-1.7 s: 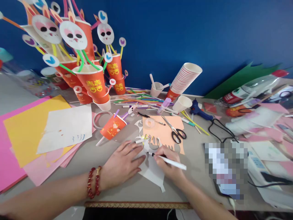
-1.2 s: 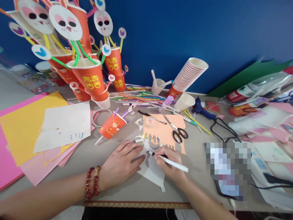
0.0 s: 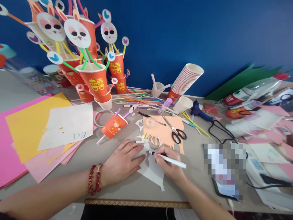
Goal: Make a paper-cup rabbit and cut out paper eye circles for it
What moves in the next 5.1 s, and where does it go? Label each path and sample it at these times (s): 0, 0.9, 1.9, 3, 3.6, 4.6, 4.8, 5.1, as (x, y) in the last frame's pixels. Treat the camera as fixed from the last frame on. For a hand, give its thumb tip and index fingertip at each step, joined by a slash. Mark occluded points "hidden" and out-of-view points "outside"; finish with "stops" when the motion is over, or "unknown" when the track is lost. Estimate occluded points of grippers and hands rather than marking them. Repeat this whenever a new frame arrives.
white marker with black tip: (169, 160) (168, 153) (166, 153) (165, 153) (168, 154) (169, 154) (167, 154) (166, 154)

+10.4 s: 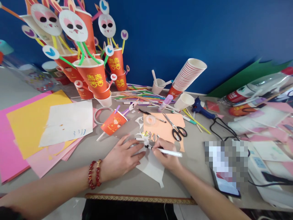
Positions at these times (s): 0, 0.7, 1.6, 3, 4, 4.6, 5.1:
white marker with black tip: (167, 152) (167, 151) (169, 147) (161, 158) (168, 155) (165, 188) (159, 190)
white paper sheet with circular cutouts: (152, 163) (152, 163) (152, 163) (147, 163) (146, 160) (148, 158) (148, 155)
left hand: (140, 161)/(145, 154) (141, 161)/(146, 154) (140, 164)/(143, 157) (129, 167)/(135, 161) (129, 166)/(134, 160) (128, 168)/(135, 161) (129, 170)/(135, 162)
right hand: (155, 148)/(156, 153) (156, 146)/(157, 152) (156, 142)/(157, 145) (149, 153)/(150, 159) (154, 145)/(154, 143) (153, 168)/(147, 162) (154, 173)/(143, 166)

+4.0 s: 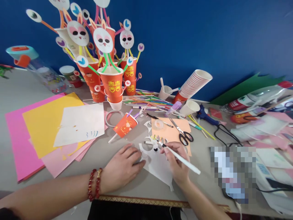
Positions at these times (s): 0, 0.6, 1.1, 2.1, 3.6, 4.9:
white marker with black tip: (180, 158) (178, 190) (171, 193) (177, 182) (188, 164) (198, 179)
white paper sheet with circular cutouts: (157, 163) (159, 160) (158, 157) (159, 157) (167, 150) (168, 149)
left hand: (141, 169)/(146, 162) (140, 170)/(147, 163) (141, 173)/(146, 164) (146, 193)/(150, 180) (168, 194)/(173, 178) (165, 187)/(171, 175)
right hand: (166, 148)/(166, 146) (165, 171)/(159, 165) (165, 176)/(155, 168) (175, 172)/(165, 164) (185, 157)/(176, 151) (183, 172)/(184, 177)

